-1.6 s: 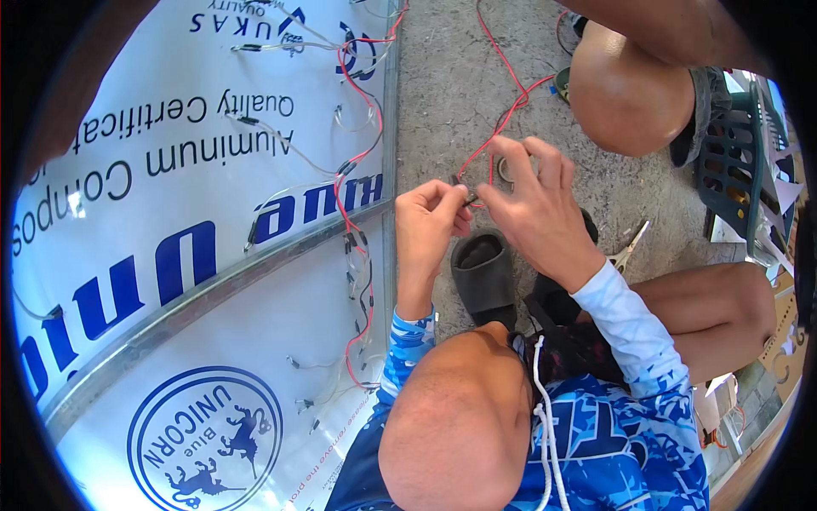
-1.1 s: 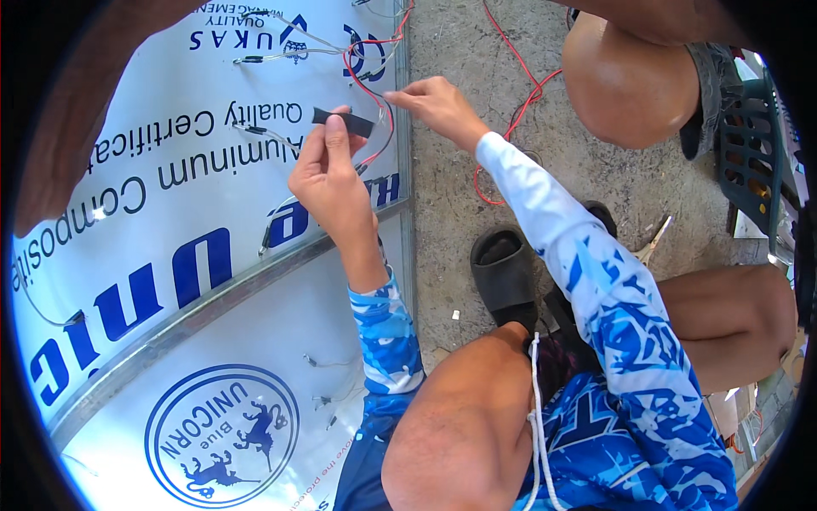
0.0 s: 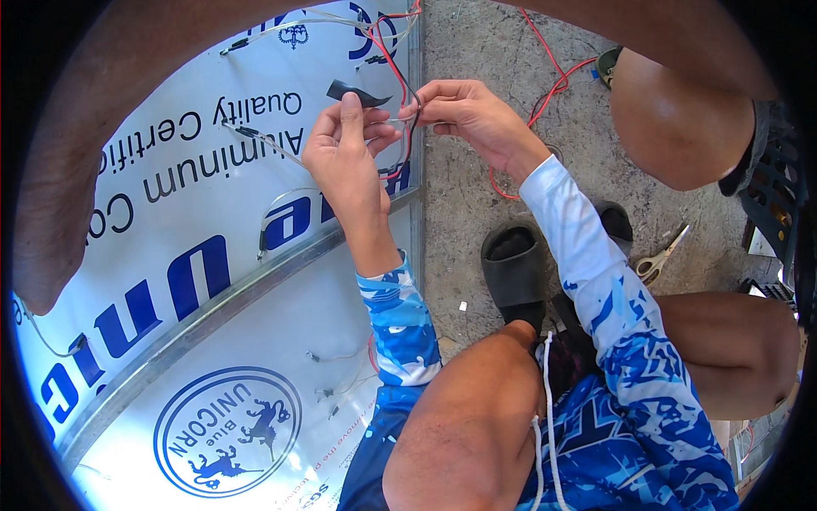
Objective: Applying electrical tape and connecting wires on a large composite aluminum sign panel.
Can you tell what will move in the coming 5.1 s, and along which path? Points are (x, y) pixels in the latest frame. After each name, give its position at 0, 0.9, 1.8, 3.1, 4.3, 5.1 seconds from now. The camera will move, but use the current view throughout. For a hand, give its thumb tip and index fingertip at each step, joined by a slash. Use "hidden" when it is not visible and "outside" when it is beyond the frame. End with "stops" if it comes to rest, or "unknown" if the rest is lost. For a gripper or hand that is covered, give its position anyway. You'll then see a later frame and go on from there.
black electrical tape strip: (357, 93) (377, 88) (387, 102) (388, 108) stops
left hand: (349, 94)/(368, 105) (375, 86)/(391, 99) (376, 99)/(389, 106) (373, 104)/(396, 112) (403, 119)/(403, 122) (400, 113)/(397, 115)
right hand: (422, 110)/(411, 107) (415, 112)/(409, 103) (419, 102)/(417, 89) (424, 112)/(428, 92) (430, 111)/(429, 95) (414, 109)/(405, 108)

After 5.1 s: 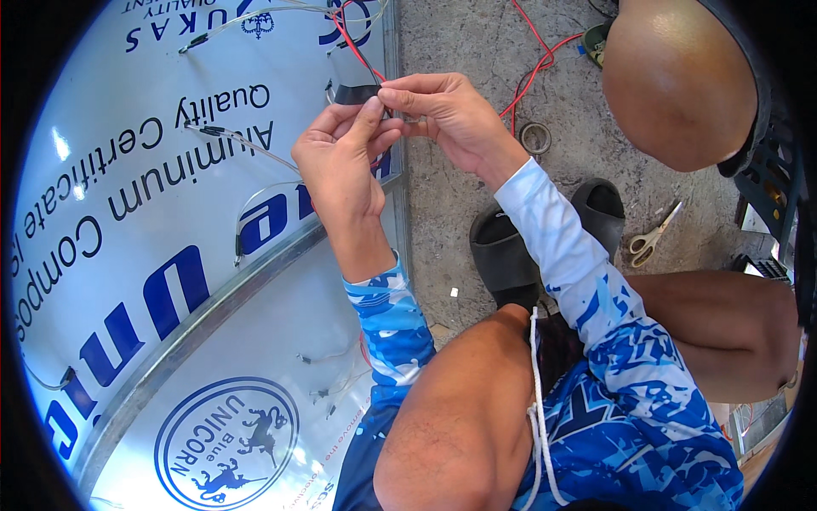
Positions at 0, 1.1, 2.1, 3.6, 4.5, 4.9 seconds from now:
black electrical tape strip: (357, 93) (335, 101) (329, 101) (392, 89) (362, 89) (353, 93)
red and black wire harness: (386, 92) (371, 103) (363, 102) (381, 94) (385, 94) (371, 91)
left hand: (374, 97)/(372, 99) (334, 94)/(337, 99) (331, 95)/(332, 98) (385, 111)/(379, 104) (375, 102)/(373, 97) (350, 101)/(353, 98)
right hand: (390, 91)/(380, 91) (372, 88)/(361, 98) (358, 98)/(354, 96) (387, 92)/(374, 85) (379, 79)/(381, 70) (378, 86)/(378, 79)

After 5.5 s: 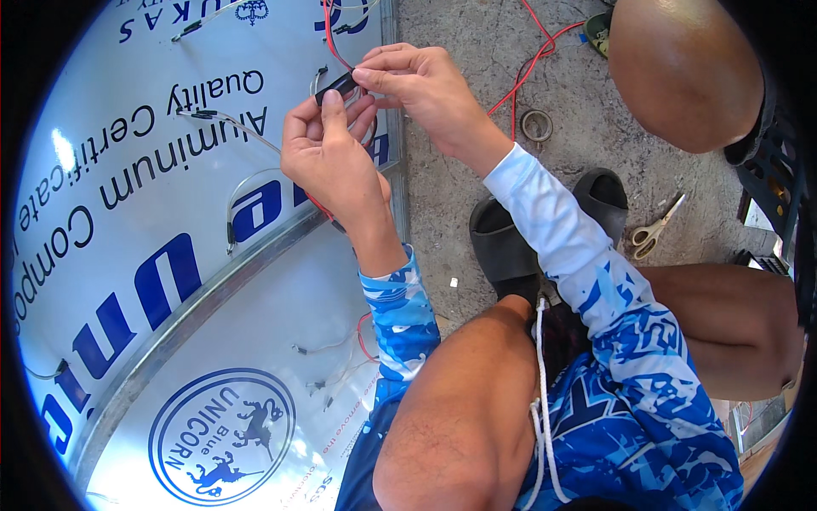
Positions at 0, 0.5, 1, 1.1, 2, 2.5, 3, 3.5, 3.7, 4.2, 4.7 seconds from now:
black electrical tape strip: (338, 86) (348, 86) (337, 93) (338, 94) (356, 88) (406, 90) (388, 79) (396, 81) (398, 80) (374, 78) (366, 75)
red and black wire harness: (360, 84) (367, 89) (357, 92) (358, 94) (361, 86) (384, 65) (386, 68) (392, 69) (392, 68) (373, 73) (375, 68)
left hand: (330, 91)/(334, 93) (336, 95)/(338, 97) (329, 103)/(331, 105) (330, 104)/(334, 107) (352, 97)/(351, 95) (413, 98)/(392, 81) (393, 90)/(383, 81) (397, 91)/(387, 83) (399, 88)/(391, 83) (377, 88)/(372, 81) (370, 85)/(363, 82)
right hand: (360, 73)/(353, 74) (365, 76)/(358, 74) (353, 82)/(346, 80) (354, 86)/(348, 84) (378, 61)/(356, 77) (386, 72)/(386, 67) (398, 74)/(393, 60) (400, 77)/(396, 62) (400, 77)/(392, 61) (379, 77)/(371, 58) (384, 74)/(391, 54)

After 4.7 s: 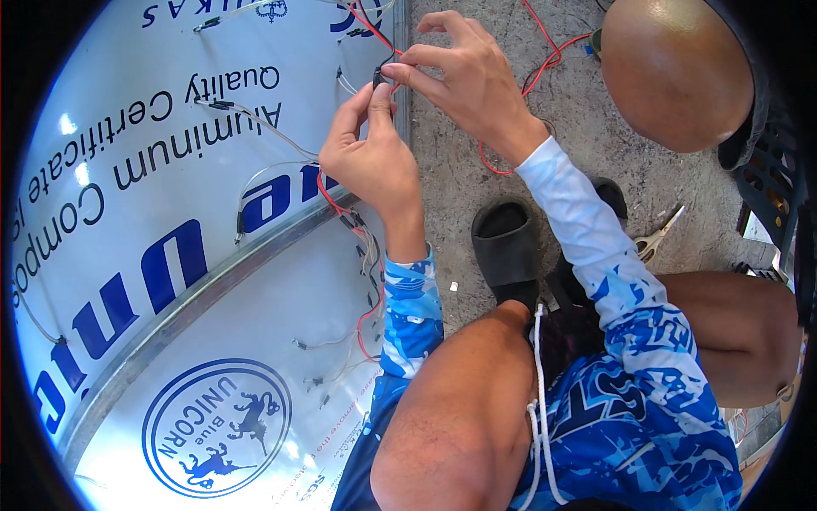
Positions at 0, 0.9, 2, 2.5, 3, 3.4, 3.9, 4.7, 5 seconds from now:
black electrical tape strip: (379, 77) (369, 71) (356, 91) (372, 91) (388, 89) (396, 87) (381, 87) (382, 79) (378, 79)
red and black wire harness: (388, 70) (384, 83) (365, 86) (383, 89) (387, 81) (396, 94) (380, 85) (386, 75) (379, 69)
left hand: (382, 87)/(375, 84) (365, 73)/(363, 74) (356, 96)/(355, 95) (369, 94)/(368, 93) (407, 104)/(390, 90) (421, 111)/(389, 90) (383, 104)/(376, 94) (385, 94)/(380, 88) (387, 95)/(384, 91)
right hand: (396, 77)/(404, 57) (385, 72)/(379, 71) (371, 98)/(367, 101) (393, 97)/(379, 91) (382, 103)/(385, 100) (399, 93)/(396, 80) (382, 90)/(378, 78) (404, 88)/(407, 74) (385, 78)/(381, 74)

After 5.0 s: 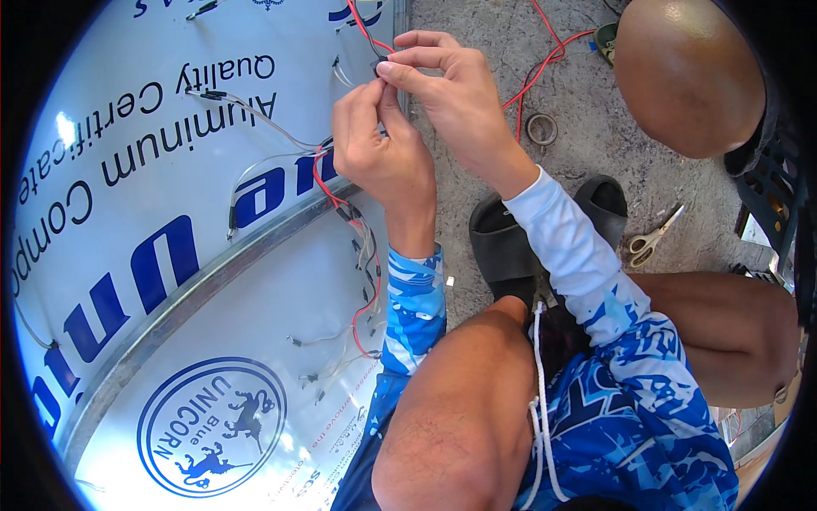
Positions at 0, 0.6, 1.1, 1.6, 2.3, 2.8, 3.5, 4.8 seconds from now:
black electrical tape strip: (379, 69) hidden hidden (375, 64) (355, 68) (344, 66) hidden (335, 72)
red and black wire harness: (380, 59) (375, 53) (387, 48) (381, 71) (360, 74) (364, 74) (328, 76) (353, 72)
black electrical tape strip: hidden hidden hidden hidden hidden hidden (772, 374) (577, 164)
left hand: (388, 85)/(385, 81) (381, 78)/(377, 75) (378, 73)/(379, 67) (369, 71)/(375, 72) (352, 74)/(363, 70) (358, 70)/(360, 73) (323, 76)/(325, 78) (364, 75)/(350, 72)
right hand: (387, 67)/(382, 64) (366, 58)/(357, 81) (378, 60)/(377, 62) (387, 55)/(377, 55) (361, 63)/(359, 56) (639, 305)/(633, 274) unknown

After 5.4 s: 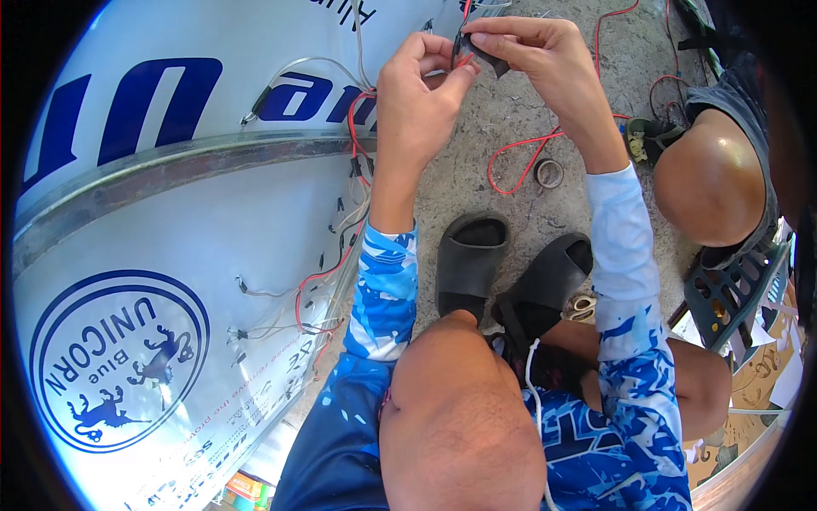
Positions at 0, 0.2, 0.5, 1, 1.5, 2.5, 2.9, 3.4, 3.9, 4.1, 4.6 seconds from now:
black electrical tape strip: (456, 46) (452, 46) (448, 47) (443, 47) (442, 42) (438, 31) hidden hidden hidden hidden hidden
red and black wire harness: (461, 57) (457, 56) (450, 53) (445, 52) (463, 55) (437, 43) (440, 26) (428, 58) (422, 62) (423, 66) (417, 70)
black electrical tape strip: (485, 55) (486, 54) (476, 55) (455, 51) (477, 53) (475, 37) (463, 33) (430, 31) (415, 37) (404, 37) (399, 44)
left hand: (467, 66)/(457, 53) (460, 66)/(453, 55) (459, 60)/(452, 55) (462, 61)/(453, 54) (466, 59)/(457, 52) (474, 54)/(440, 11) (448, 34)/(439, 19) (422, 36)/(420, 28) (400, 37)/(406, 34) (407, 36)/(410, 40) (401, 38)/(412, 50)
right hand: (481, 40)/(471, 29) (472, 37)/(466, 28) (466, 33)/(469, 28) (461, 39)/(468, 25) (484, 35)/(458, 34) (471, 40)/(450, 38) (467, 36)/(444, 31) (456, 43)/(436, 48) (443, 52)/(426, 57) (440, 54)/(424, 57) (433, 59)/(417, 61)

